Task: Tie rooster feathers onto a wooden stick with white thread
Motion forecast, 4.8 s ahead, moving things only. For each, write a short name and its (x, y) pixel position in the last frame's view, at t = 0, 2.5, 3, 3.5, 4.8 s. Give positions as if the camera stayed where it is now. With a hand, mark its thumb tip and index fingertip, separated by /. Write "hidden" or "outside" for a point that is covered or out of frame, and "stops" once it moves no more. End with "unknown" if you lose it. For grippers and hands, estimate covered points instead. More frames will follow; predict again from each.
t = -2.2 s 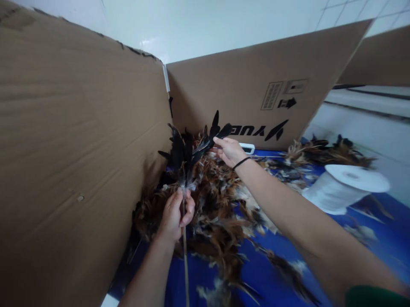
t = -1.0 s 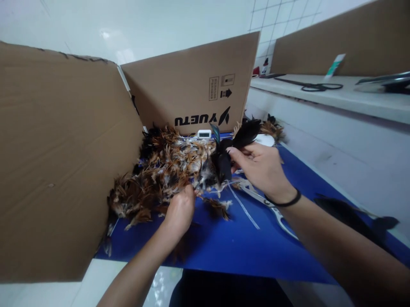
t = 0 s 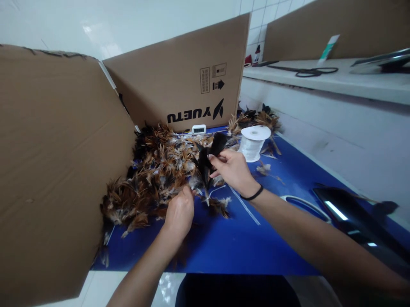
bunch of black rooster feathers: (209, 159) (231, 178) (233, 177) (232, 172) (253, 173)
thin wooden stick: hidden (168, 278) (187, 266) (196, 261) (213, 295)
left hand: (193, 193)/(189, 197) (208, 205)/(208, 220) (214, 203)/(211, 216) (216, 200)/(213, 213) (229, 216)/(232, 221)
right hand: (207, 156)/(216, 165) (219, 200)/(220, 199) unknown

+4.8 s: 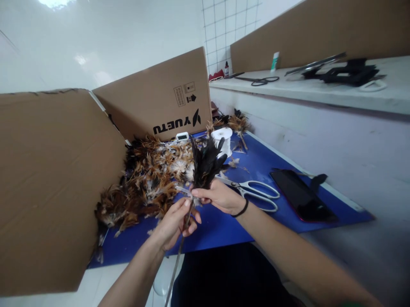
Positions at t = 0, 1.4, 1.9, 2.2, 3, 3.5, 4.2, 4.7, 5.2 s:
bunch of black rooster feathers: (206, 164) (194, 159) (197, 157) (197, 156) (201, 165) (197, 168) (180, 156) (175, 161) (159, 154)
thin wooden stick: (179, 254) (179, 235) (187, 231) (189, 235) (169, 250) (165, 255) (153, 259) (152, 255) (149, 236)
left hand: (190, 197)/(197, 203) (193, 189)/(187, 199) (192, 181)/(193, 195) (192, 182)/(191, 198) (192, 194)/(191, 206) (186, 193)/(183, 207) (179, 188)/(174, 195) (174, 187)/(167, 197) (164, 176)/(158, 185)
right hand: (192, 193)/(195, 193) (184, 186)/(190, 184) (193, 182)/(191, 182) (193, 185)/(188, 180) (188, 186)/(193, 193) (189, 188)/(193, 192) (176, 182)/(174, 187) (187, 195)/(186, 198) (214, 188)/(213, 190)

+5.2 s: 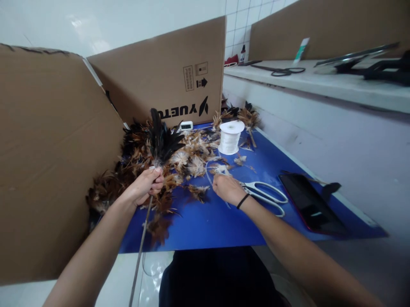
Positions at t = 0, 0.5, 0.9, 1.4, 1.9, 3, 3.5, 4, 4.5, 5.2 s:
bunch of black rooster feathers: (161, 142) (172, 151) (174, 153) (172, 153) (167, 149) (174, 151) (180, 151) (183, 153) (180, 155) (161, 147)
thin wooden stick: (144, 232) (159, 228) (160, 226) (163, 225) (164, 218) (167, 226) (168, 224) (168, 224) (168, 224) (161, 224)
strip of white thread: (208, 176) (208, 176) (205, 175) (209, 176) (209, 175) (198, 165) (200, 161) (207, 163) (205, 166) (212, 177)
left hand: (165, 168)/(158, 177) (172, 171)/(170, 178) (170, 172)/(170, 179) (169, 173)/(169, 179) (167, 170)/(169, 177) (177, 175)/(177, 184) (181, 178)/(179, 187) (180, 176)/(182, 187) (179, 175)/(179, 186) (165, 169)/(166, 179)
right hand: (217, 184)/(215, 186) (213, 167)/(213, 167) (211, 164)/(210, 168) (209, 162)/(212, 164) (210, 165)/(210, 167) (188, 175)/(189, 177) (178, 172)/(182, 176) (179, 174)/(183, 176) (184, 180)/(187, 184) (162, 237)/(159, 238)

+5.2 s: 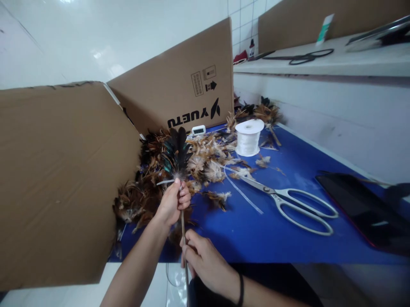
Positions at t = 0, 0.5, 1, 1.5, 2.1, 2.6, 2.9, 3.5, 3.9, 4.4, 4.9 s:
bunch of black rooster feathers: (177, 155) (182, 153) (190, 153) (190, 155) (191, 157) (193, 158) (193, 158) (192, 156) (190, 156) (197, 158) (205, 158)
thin wooden stick: (183, 235) (187, 236) (193, 235) (191, 235) (191, 229) (190, 227) (190, 228) (190, 231) (188, 232) (189, 236) (188, 236)
strip of white thread: (232, 182) (232, 182) (232, 182) (232, 182) (226, 182) (227, 179) (226, 175) (222, 178) (223, 181) (220, 185) (224, 201)
left hand: (183, 177)/(184, 187) (188, 178)/(187, 187) (194, 175)/(191, 187) (193, 173)/(192, 184) (193, 173)/(193, 183) (195, 175)/(195, 185) (196, 176)/(195, 186) (193, 175)/(194, 186) (191, 175)/(193, 186) (196, 177)/(197, 189) (199, 181)/(204, 194)
right hand: (185, 249)/(182, 250) (191, 248)/(182, 249) (195, 245)/(186, 247) (249, 196)/(246, 198) (239, 172)/(243, 176) (240, 165)/(240, 169) (239, 157)/(238, 162) (224, 175)/(227, 180) (224, 178)/(227, 184) (216, 175)/(217, 181) (202, 184)/(208, 187)

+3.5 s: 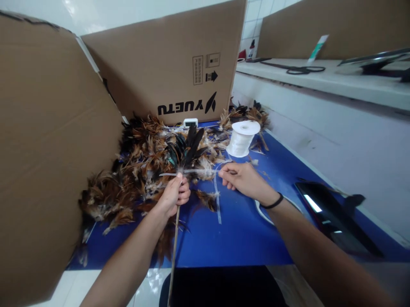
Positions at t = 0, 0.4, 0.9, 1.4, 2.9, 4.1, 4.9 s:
bunch of black rooster feathers: (185, 150) (184, 150) (192, 153) (202, 154) (200, 156) (207, 156) (206, 161)
thin wooden stick: (176, 235) (174, 236) (175, 241) (175, 242) (180, 242) (179, 247) (179, 250)
strip of white thread: (215, 177) (214, 180) (213, 185) (215, 202) (215, 196) (200, 179) (211, 191)
left hand: (185, 172)/(183, 184) (183, 172)/(183, 184) (189, 175)/(187, 188) (192, 180)/(195, 194) (193, 180)/(195, 192) (201, 185)/(201, 198) (200, 185)/(199, 196)
right hand: (218, 175)/(220, 180) (216, 177)/(217, 184) (210, 174)/(210, 181) (193, 182)/(200, 186) (210, 185)/(207, 190) (205, 170)/(200, 175) (219, 181)/(217, 188)

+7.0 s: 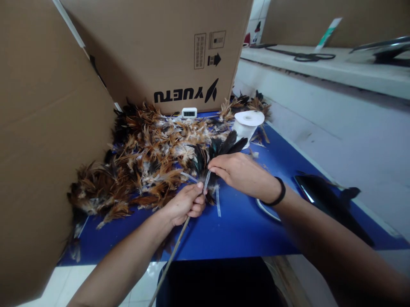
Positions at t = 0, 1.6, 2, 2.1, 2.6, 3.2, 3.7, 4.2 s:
bunch of black rooster feathers: (215, 151) (272, 171) (279, 175) (279, 176) (267, 170) (242, 169) (242, 171) (241, 174)
thin wooden stick: (179, 241) (202, 283) (209, 297) (210, 299) (209, 287) (195, 264) (194, 265) (190, 267)
strip of white thread: (208, 179) (225, 198) (228, 199) (229, 200) (231, 216) (225, 212) (223, 210) (221, 209)
left hand: (206, 182)/(205, 193) (238, 213)/(230, 232) (244, 221)/(234, 241) (244, 221)/(234, 242) (237, 212)/(229, 231) (228, 199)/(219, 212) (228, 197)/(223, 211) (227, 199)/(218, 213)
right hand: (212, 167)/(210, 173) (227, 194)/(209, 184) (222, 197)/(208, 191) (228, 200)/(211, 190) (229, 200)/(221, 213) (236, 210)/(233, 209) (232, 210)/(225, 207) (229, 211)/(223, 216)

